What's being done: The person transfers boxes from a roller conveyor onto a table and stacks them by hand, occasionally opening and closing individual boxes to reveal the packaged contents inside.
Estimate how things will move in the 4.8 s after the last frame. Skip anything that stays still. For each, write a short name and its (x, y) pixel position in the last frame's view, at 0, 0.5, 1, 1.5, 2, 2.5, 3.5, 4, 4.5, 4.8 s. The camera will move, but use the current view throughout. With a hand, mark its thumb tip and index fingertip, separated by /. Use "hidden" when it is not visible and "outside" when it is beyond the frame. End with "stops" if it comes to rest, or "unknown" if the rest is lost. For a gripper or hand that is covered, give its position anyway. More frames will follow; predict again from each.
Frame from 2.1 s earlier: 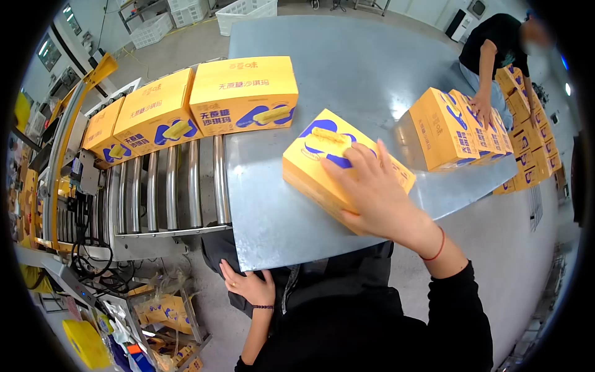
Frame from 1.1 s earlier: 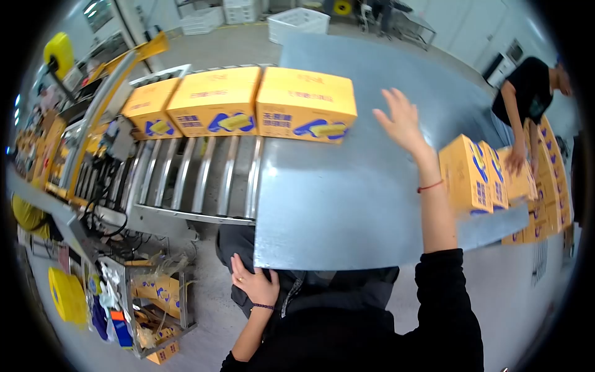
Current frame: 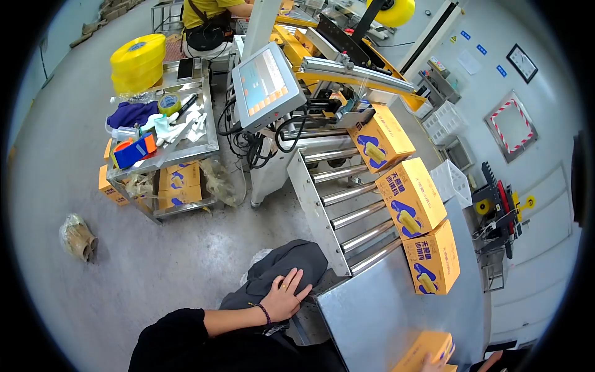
yellow snack carton: (426, 353) outside outside outside outside hidden hidden hidden hidden hidden
yellow snack carton: (431, 259) (431, 259) (434, 261) (441, 293) (446, 364) (437, 369) stops
yellow snack carton: (411, 197) (411, 197) (411, 197) (411, 197) (411, 197) (411, 197) (411, 197) (441, 305) (443, 310) (414, 332)
left hand: (299, 304)/(312, 287) (300, 305)/(312, 288) (299, 305)/(311, 289) (300, 304)/(314, 287) (301, 304)/(313, 288) (236, 202)/(237, 197) (238, 87)/(245, 54) (226, 87)/(229, 55) (199, 102)/(196, 91) (242, 57)/(249, 57)
right hand: (427, 347)/(454, 344) (444, 360)/(458, 359) (448, 259)/(458, 255) (414, 302)/(442, 286) outside (433, 367)/(443, 369) (453, 341)/(459, 339) (463, 303)/(468, 301) (462, 310)/(470, 312) (411, 345)/(437, 331)

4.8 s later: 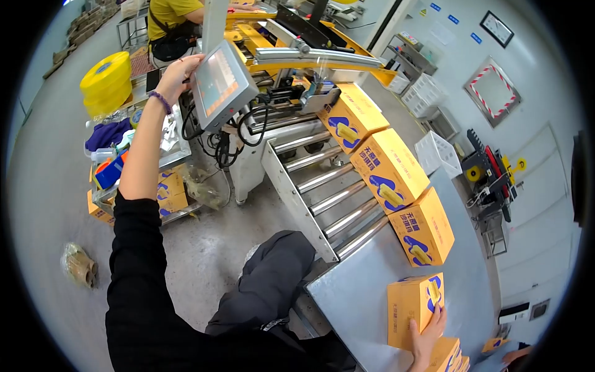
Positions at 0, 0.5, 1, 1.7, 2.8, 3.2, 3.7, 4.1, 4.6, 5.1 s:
yellow snack carton: (416, 310) (419, 349) (466, 359) (466, 359) (466, 359) (466, 359) hidden hidden hidden hidden
yellow snack carton: (423, 228) (423, 228) (423, 228) (446, 278) (456, 359) (471, 359) stops
yellow snack carton: (390, 170) (390, 170) (390, 170) (390, 170) (390, 170) (451, 279) (436, 306) (438, 358) (450, 368) (450, 368)
yellow snack carton: (353, 116) (353, 116) (353, 116) (353, 116) (353, 116) (353, 116) (353, 116) (353, 116) (439, 248) (457, 309)
left hand: (197, 59)/(205, 57) (204, 61)/(209, 56) (169, 66)/(173, 66) (274, 317)/(277, 313) (284, 313)/(288, 311) (286, 315)/(288, 311) (288, 319)/(289, 315) stops
right hand: (413, 324)/(438, 306) (421, 352)/(445, 348) (441, 367)/(457, 365) (464, 279)/(470, 273) (443, 365)/(456, 367) (463, 267)/(470, 263) (411, 324)/(440, 304) (436, 365)/(455, 360) (455, 247)/(462, 240) (416, 316)/(445, 302)

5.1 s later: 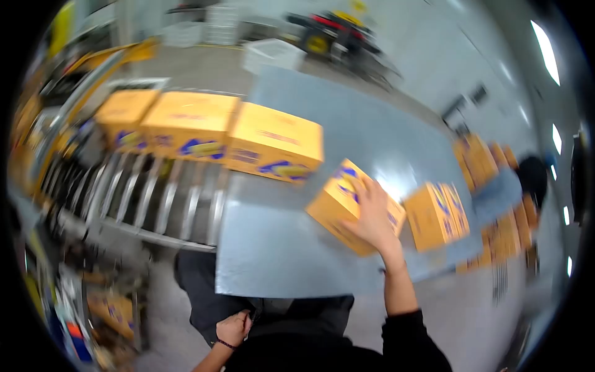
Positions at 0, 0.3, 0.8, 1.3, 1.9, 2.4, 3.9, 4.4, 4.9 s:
yellow snack carton: (355, 206) (415, 223) (459, 229) stops
yellow snack carton: (276, 142) (276, 142) (276, 142) (324, 174) (412, 221) (451, 227) stops
yellow snack carton: (191, 126) (191, 126) (191, 126) (191, 126) (191, 126) (191, 126) (410, 222) (443, 227) (443, 227)
yellow snack carton: (125, 121) (125, 121) (125, 121) (125, 121) (125, 121) (125, 121) (125, 121) (269, 141) (277, 198)
right hand: (341, 221)/(356, 185) (392, 222)/(419, 199) (373, 160)/(382, 149) (302, 172)/(322, 144) (402, 217)/(429, 202) (319, 135)/(327, 122) (407, 211)/(423, 199) (275, 128)/(289, 113) (260, 216)/(269, 167)

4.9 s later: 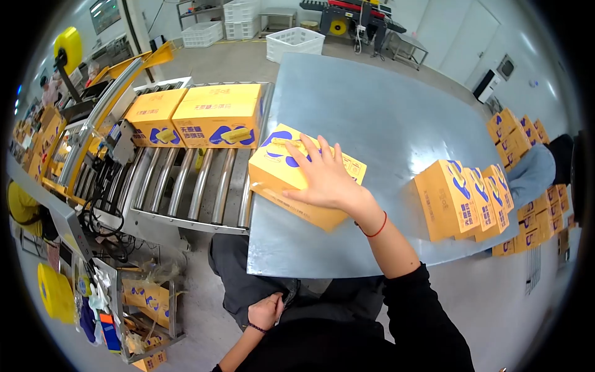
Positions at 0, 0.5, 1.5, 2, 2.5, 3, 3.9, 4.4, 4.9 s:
yellow snack carton: (307, 177) (431, 201) (502, 213) stops
yellow snack carton: (218, 115) (218, 115) (297, 132) (340, 175) (440, 214) (489, 218) stops
yellow snack carton: (156, 118) (156, 118) (156, 118) (156, 118) (156, 118) (296, 124) (363, 182) (445, 211) (456, 206)
yellow snack carton: hidden (163, 116) (163, 116) (163, 116) (163, 116) (163, 116) (163, 116) (163, 116) (271, 131)
right hand: (288, 193)/(294, 144) (422, 197)/(449, 180) (297, 132)/(299, 102) (321, 193)/(342, 147) (435, 208)/(461, 195) (304, 100)/(317, 82) (353, 188)/(374, 147) (453, 200)/(475, 189) (304, 106)/(316, 87)

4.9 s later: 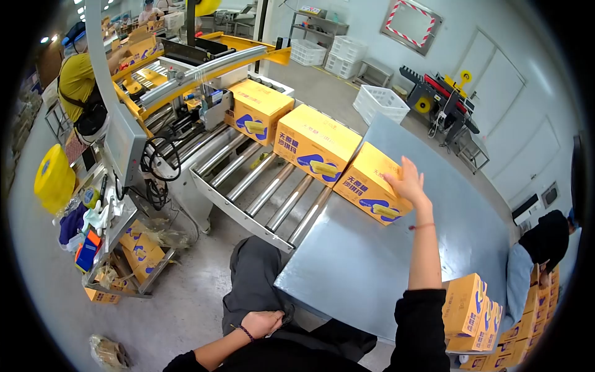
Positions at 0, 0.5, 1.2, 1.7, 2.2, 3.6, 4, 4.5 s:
yellow snack carton: (374, 183) (378, 223) (461, 305) (468, 304) (468, 304) hidden hidden hidden
yellow snack carton: (316, 144) (316, 144) (316, 144) (316, 144) (366, 197) (467, 311) stops
yellow snack carton: (258, 110) (258, 110) (258, 110) (258, 110) (258, 110) (258, 110) (375, 187) (372, 230)
right hand: (389, 172)/(402, 160) (355, 237)/(378, 200) (449, 308)/(473, 304) (439, 231)/(445, 221) (397, 198)/(410, 178) (465, 276)/(479, 266) (384, 168)/(396, 155) (359, 243)/(378, 205)

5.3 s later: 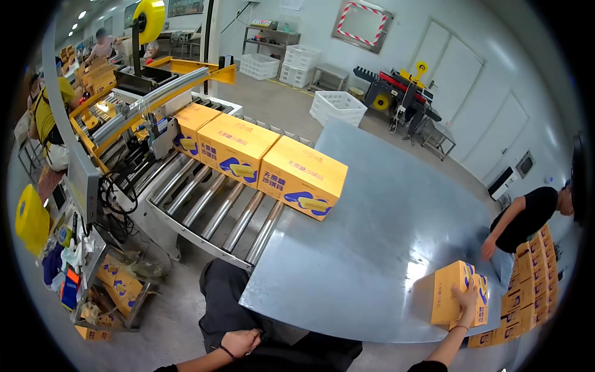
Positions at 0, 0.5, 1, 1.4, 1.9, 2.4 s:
yellow snack carton: (453, 294) (452, 309) stops
yellow snack carton: (303, 177) (303, 177) (309, 237) (348, 232) (440, 300) (453, 311)
right hand: (453, 289)/(472, 278) (349, 178)/(358, 162) (301, 255)/(296, 223) (334, 233)/(349, 199) (452, 293)/(469, 287) (364, 319)/(345, 292)

